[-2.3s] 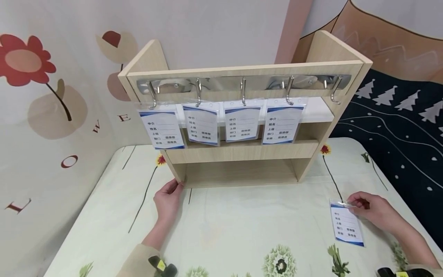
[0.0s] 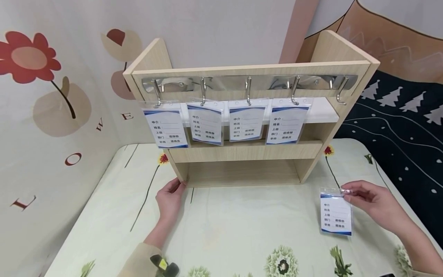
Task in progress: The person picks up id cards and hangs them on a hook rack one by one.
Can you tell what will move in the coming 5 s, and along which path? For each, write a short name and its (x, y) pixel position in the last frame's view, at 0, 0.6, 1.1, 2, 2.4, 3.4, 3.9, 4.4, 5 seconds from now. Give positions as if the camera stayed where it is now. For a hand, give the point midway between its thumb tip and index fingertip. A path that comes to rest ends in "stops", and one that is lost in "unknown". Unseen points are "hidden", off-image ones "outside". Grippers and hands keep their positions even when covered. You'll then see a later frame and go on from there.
white and blue ID card in clear sleeve: (336, 213) (334, 210) (333, 195) (339, 152) (337, 135) (333, 130) (336, 134) (330, 131) (321, 123)
right hand: (340, 194) (340, 191) (344, 178) (359, 135) (361, 116) (353, 106) (352, 105) (346, 103) (347, 105)

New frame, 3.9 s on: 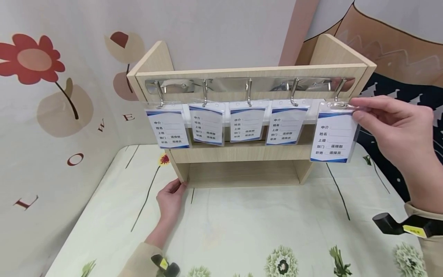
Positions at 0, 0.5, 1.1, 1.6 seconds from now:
white and blue ID card in clear sleeve: (334, 135) (329, 132) (320, 124) (323, 123)
right hand: (350, 106) (344, 105) (345, 107) (354, 123)

